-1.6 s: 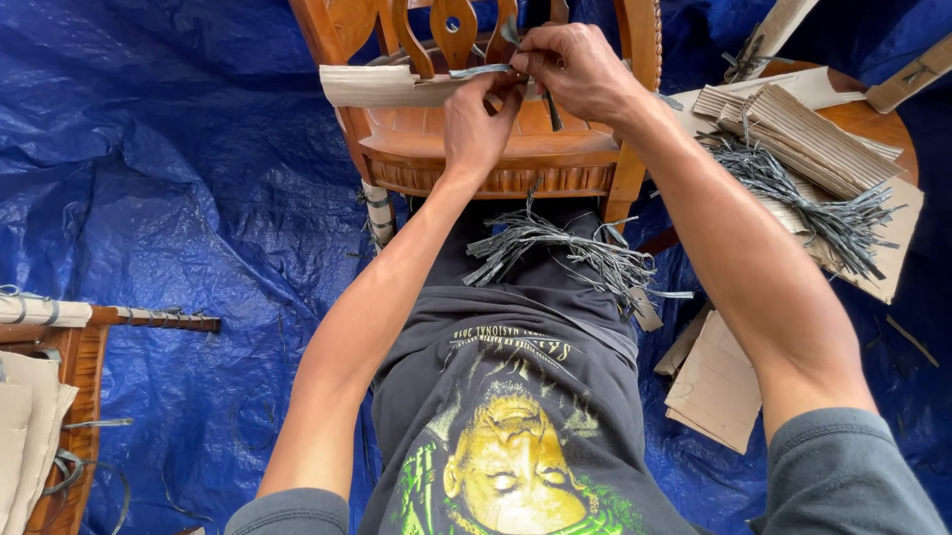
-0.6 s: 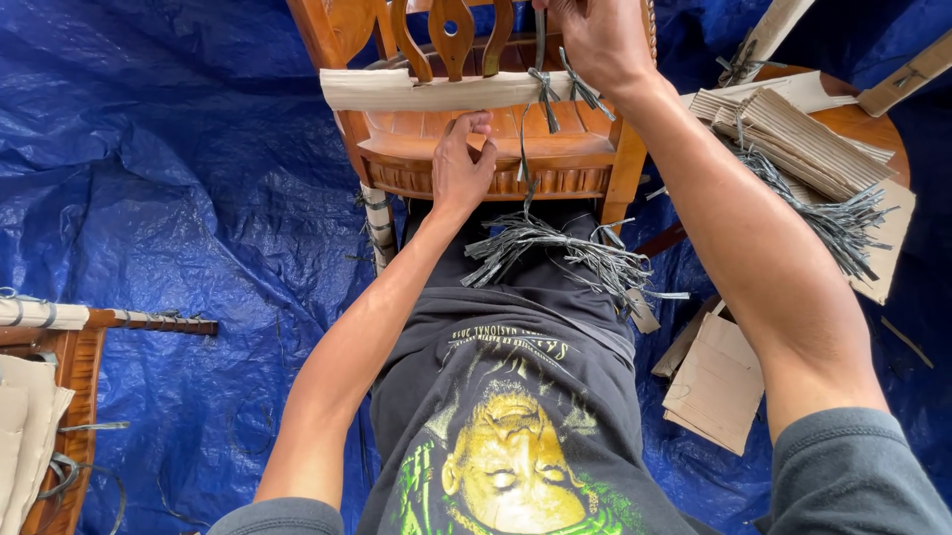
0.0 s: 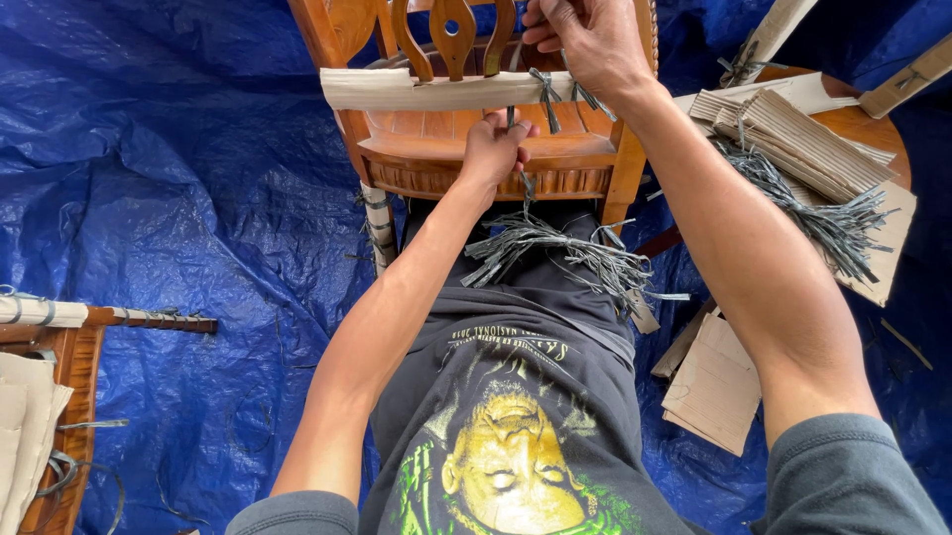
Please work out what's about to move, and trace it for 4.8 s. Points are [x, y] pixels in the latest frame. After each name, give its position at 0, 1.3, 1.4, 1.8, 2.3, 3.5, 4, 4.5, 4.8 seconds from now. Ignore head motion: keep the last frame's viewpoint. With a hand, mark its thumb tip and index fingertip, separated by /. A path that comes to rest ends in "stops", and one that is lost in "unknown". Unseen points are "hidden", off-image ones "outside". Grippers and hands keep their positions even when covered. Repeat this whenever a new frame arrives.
grey plastic tie strip: [515, 82] [518, 188] [513, 182] [522, 155] [530, 164] [539, 168] [555, 173] [539, 165] [509, 157]
left hand: [523, 125]/[517, 117] [511, 248]/[524, 252] [506, 252]/[520, 255] [461, 154]/[448, 123] [467, 81]/[483, 71] [511, 143]/[517, 131] [536, 164]/[543, 153] [547, 198]/[553, 195] [505, 136]/[511, 126]
right hand: outside/[531, 13] [515, 159]/[504, 161] [509, 155]/[494, 156] [520, 156]/[499, 151] [526, 167]/[508, 161] [534, 174]/[515, 169] [551, 177]/[533, 174] [531, 180]/[516, 182] [514, 165]/[503, 169]

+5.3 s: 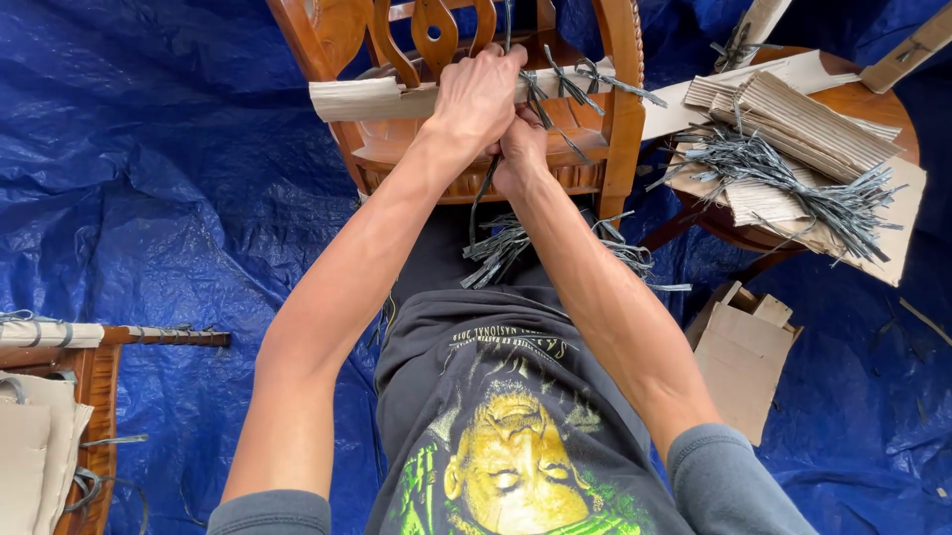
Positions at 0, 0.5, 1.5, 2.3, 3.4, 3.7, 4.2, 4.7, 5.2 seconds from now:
grey plastic tie strip: [503, 104] [501, 89] [488, 121] [483, 119] [482, 99] [487, 116] [503, 100] [498, 91] [492, 85]
left hand: [497, 87]/[514, 53] [510, 69]/[508, 59] [490, 119]/[491, 131] [488, 111]/[485, 110] [475, 98]/[490, 90] [489, 108]/[492, 110] [485, 96]/[496, 112] [452, 114]/[466, 118] [439, 106]/[453, 105]
right hand: [495, 103]/[501, 109] [496, 115]/[490, 112] [479, 157]/[487, 161] [497, 86]/[493, 77] [484, 103]/[492, 102] [502, 102]/[496, 93] [511, 88]/[505, 82] [523, 48]/[533, 47] [497, 67]/[505, 67]

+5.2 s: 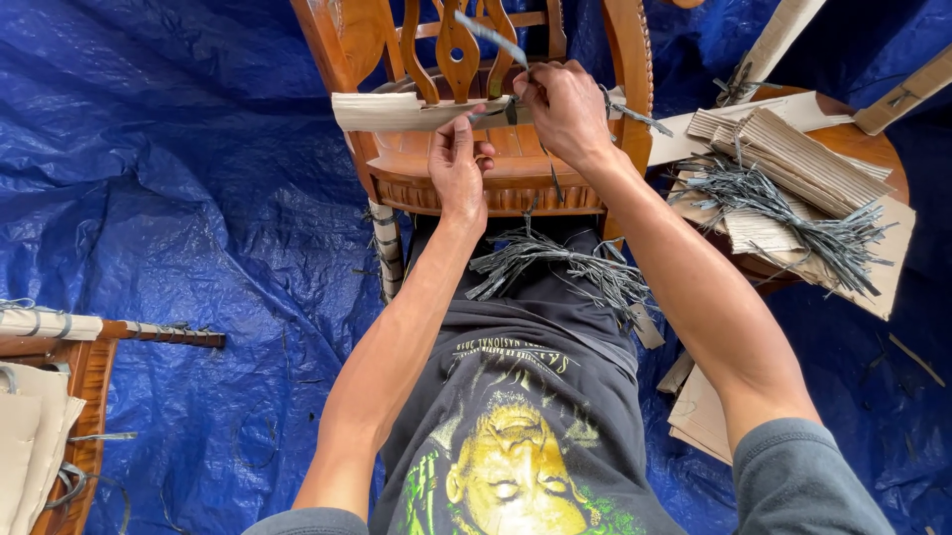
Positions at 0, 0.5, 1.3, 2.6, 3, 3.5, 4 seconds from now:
grey plastic tie strip: [512, 101] [514, 93] [513, 87] [513, 94] [516, 96] [518, 112] [528, 115]
left hand: [459, 119]/[472, 118] [471, 127]/[482, 136] [516, 49]/[512, 57] [505, 95]/[517, 76] [508, 103]/[510, 90] [491, 107]/[484, 105] [469, 176]/[462, 156]
right hand: [518, 84]/[525, 84] [532, 64]/[531, 74] [516, 94]/[514, 85] [524, 96]/[534, 86] [524, 99]/[533, 89] [538, 129]/[546, 123] [565, 235]/[594, 217]

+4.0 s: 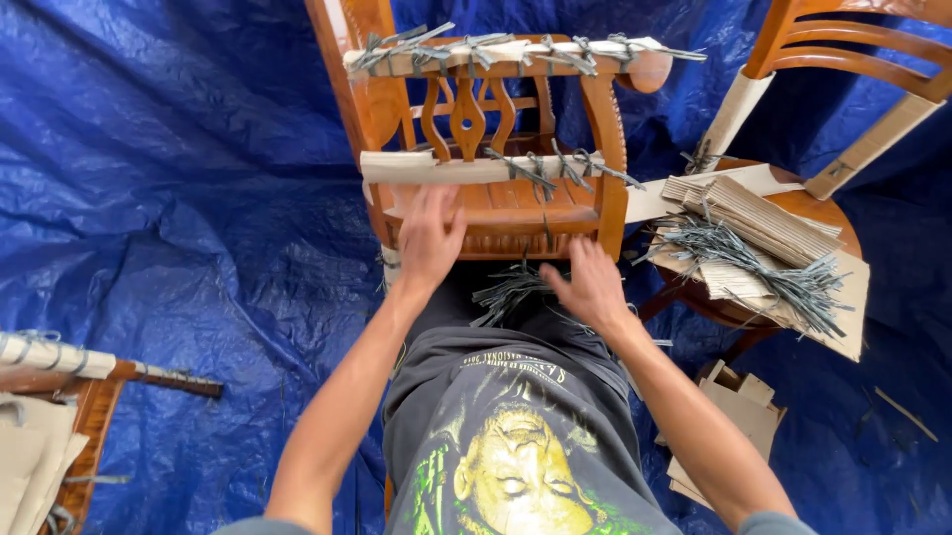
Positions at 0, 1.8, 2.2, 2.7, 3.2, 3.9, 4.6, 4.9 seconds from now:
bundle of grey plastic ties: [533, 288] hidden [565, 231] [565, 231] [526, 200] [486, 211] [491, 220] [493, 222]
left hand: [459, 211]/[453, 194] [379, 416]/[378, 429] unknown

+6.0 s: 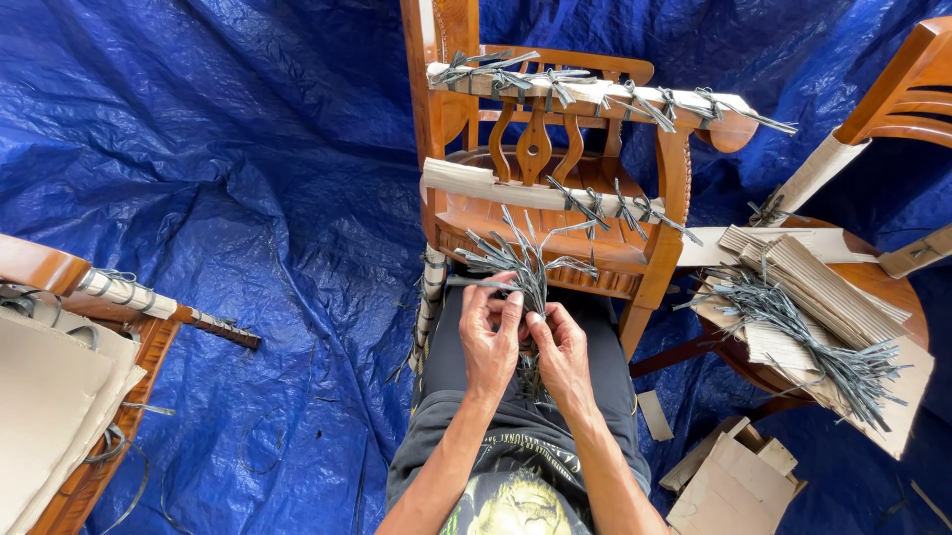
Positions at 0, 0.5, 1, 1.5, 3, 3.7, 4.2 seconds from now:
grey plastic tie strip: hidden hidden hidden [488, 276] [430, 255] [482, 252] [494, 245]
bundle of grey plastic ties: [533, 290] [531, 290] [531, 288] [533, 292] [782, 308] [755, 306] [755, 306]
left hand: [519, 296]/[516, 278] [514, 295]/[502, 277] [518, 293]/[518, 287] [504, 275]/[505, 270] [433, 261]/[433, 258] [464, 253]/[464, 249] [455, 206]/[457, 181]
right hand: [532, 316]/[525, 316] [530, 315]/[523, 318] [530, 315]/[523, 315] [533, 312]/[525, 314] [764, 313]/[800, 299] [486, 274]/[478, 281] [488, 242]/[479, 240]

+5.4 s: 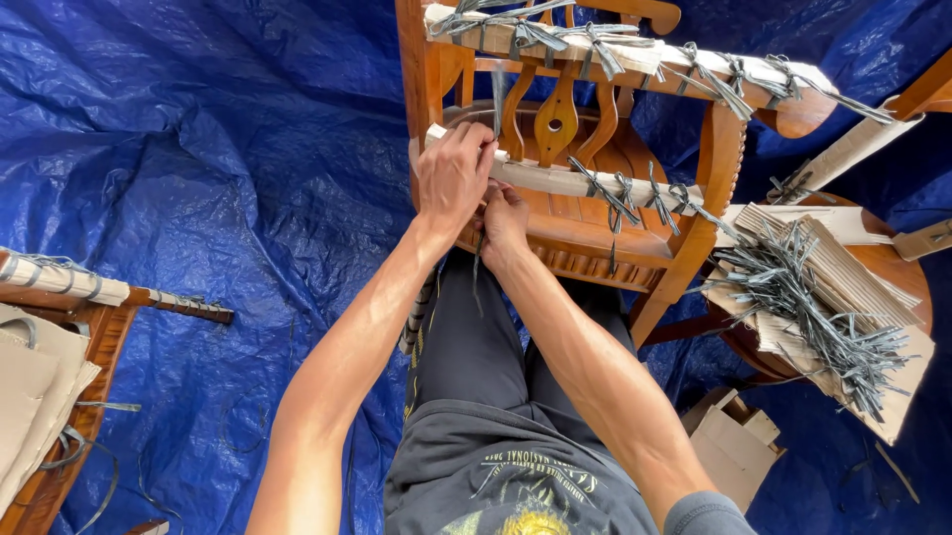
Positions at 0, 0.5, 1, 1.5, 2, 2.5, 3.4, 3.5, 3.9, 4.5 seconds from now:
left hand: [493, 146]/[487, 143] [481, 165]/[480, 156] [485, 177]/[488, 169] [494, 168]/[503, 134] [502, 166]/[505, 148] [492, 172]/[483, 170] [488, 170]/[485, 171] [490, 168]/[487, 171] [484, 201]/[486, 209] [490, 142]/[482, 150]
right hand: [493, 183]/[484, 181] [492, 165]/[487, 176] [502, 101]/[489, 111] [529, 172]/[512, 178] [498, 171]/[493, 166] [478, 210]/[471, 213] [506, 163]/[498, 148] [506, 166]/[494, 149] [510, 147]/[505, 139] [503, 154]/[501, 146]

